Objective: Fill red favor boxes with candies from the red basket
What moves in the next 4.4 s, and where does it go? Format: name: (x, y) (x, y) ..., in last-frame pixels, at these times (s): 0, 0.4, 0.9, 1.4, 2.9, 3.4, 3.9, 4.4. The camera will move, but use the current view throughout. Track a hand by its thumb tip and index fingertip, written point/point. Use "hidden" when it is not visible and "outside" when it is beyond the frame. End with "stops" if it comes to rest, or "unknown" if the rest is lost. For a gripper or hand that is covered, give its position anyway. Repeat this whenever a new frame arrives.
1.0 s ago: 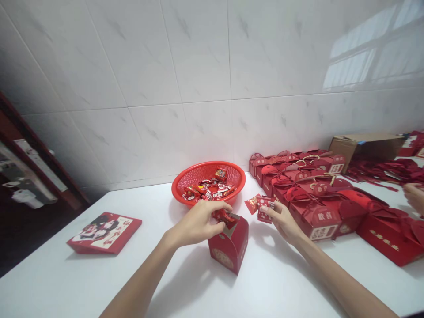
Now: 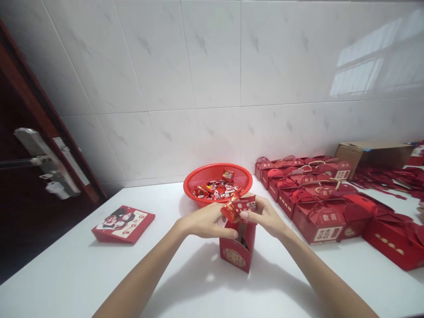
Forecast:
small red favor box with gold emblem: (238, 245) (242, 242) (242, 240) (242, 241) (241, 233) (235, 234) stops
bunch of red dotted candy packets: (240, 208) (245, 212) (251, 218) (250, 215) (241, 230) hidden hidden hidden
left hand: (238, 235)/(236, 228) (236, 239)/(244, 231) (232, 221)/(241, 222) (231, 234)/(243, 205) (236, 228)/(237, 201) (242, 220)/(242, 208) (236, 221)/(238, 203) (236, 218)/(235, 220)
right hand: (240, 213)/(236, 204) (244, 218)/(244, 212) (250, 227)/(246, 224) (244, 215)/(246, 214) (255, 217)/(246, 204) (241, 220)/(237, 205) (240, 220)/(237, 206) (240, 217)/(238, 215)

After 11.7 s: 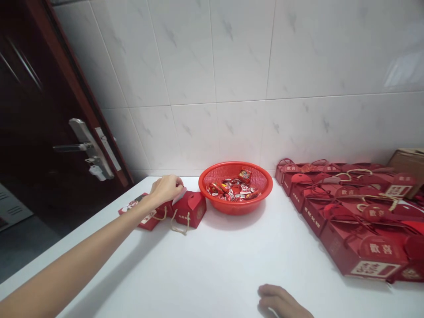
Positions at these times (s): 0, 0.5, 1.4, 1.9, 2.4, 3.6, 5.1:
red favor box with rope handles and white interior: (189, 210) (192, 209) (231, 237) (224, 241) (224, 241) (232, 239) (233, 224)
left hand: (178, 187)/(181, 190) (187, 192)/(189, 190) (228, 207)/(237, 215) (231, 217)/(233, 214) (227, 214)/(231, 215) (215, 241)/(225, 210) (237, 194)/(245, 190)

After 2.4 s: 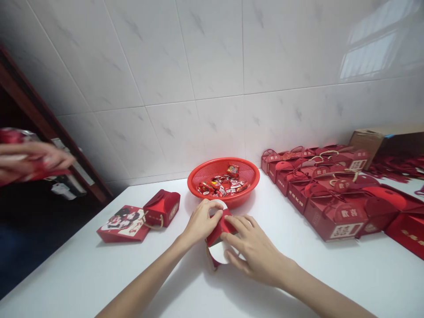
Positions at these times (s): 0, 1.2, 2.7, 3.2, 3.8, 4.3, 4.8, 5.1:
red favor box with rope handles and white interior: (221, 236) (228, 232) (228, 216) stops
left hand: (220, 210)/(224, 210) (212, 238)/(218, 207) (227, 189)/(234, 185) (234, 173)/(236, 168) (231, 161)/(232, 169) (229, 161)/(223, 168) (225, 162)/(221, 168) (223, 173)/(226, 169)
right hand: (227, 252)/(221, 241) (239, 238)/(239, 211) (236, 168)/(235, 168) (231, 168)/(230, 166) (233, 165)/(234, 165) (234, 167)/(233, 166) (231, 174)/(230, 172) (233, 172)/(233, 173)

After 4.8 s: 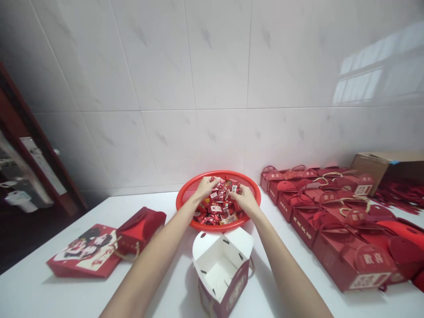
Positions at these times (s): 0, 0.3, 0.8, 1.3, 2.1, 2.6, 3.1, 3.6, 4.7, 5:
left hand: (223, 178)/(218, 185) (220, 190)/(223, 186) (224, 217)/(226, 210) (218, 211)/(226, 208) (226, 194)/(225, 185) (234, 193)/(230, 189) (235, 195)/(234, 186) (232, 182)/(224, 188) stops
right hand: (229, 193)/(228, 191) (232, 191)/(231, 192) (236, 183)/(235, 185) (239, 186)/(239, 184) (238, 186)/(237, 184) (235, 187)/(234, 185) (233, 188)/(236, 184) (235, 184)/(237, 183) (229, 190)/(229, 186) (231, 186)/(231, 185)

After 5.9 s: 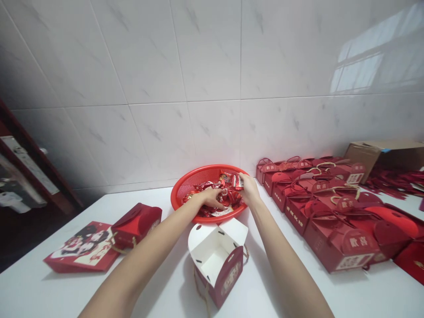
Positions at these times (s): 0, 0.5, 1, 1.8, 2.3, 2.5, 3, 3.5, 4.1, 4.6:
red and white candy packet: hidden hidden (222, 202) (219, 186) (219, 185) (219, 184) (219, 182) (224, 173) (224, 175) (225, 176)
left hand: (225, 210)/(225, 196) (228, 207)/(224, 203) (224, 211)/(221, 208) (225, 179)/(216, 184) (223, 177)/(218, 182) (225, 176)/(218, 182) (226, 174)/(218, 179) (230, 179)/(226, 181) (227, 179)/(226, 176) (227, 179)/(227, 175)
right hand: (236, 172)/(238, 176) (240, 176)/(240, 174) (237, 180)/(241, 177) (234, 178)/(236, 175) (232, 179)/(235, 176) (231, 178)/(233, 175) (229, 181)/(229, 176) (233, 177)/(235, 173) stops

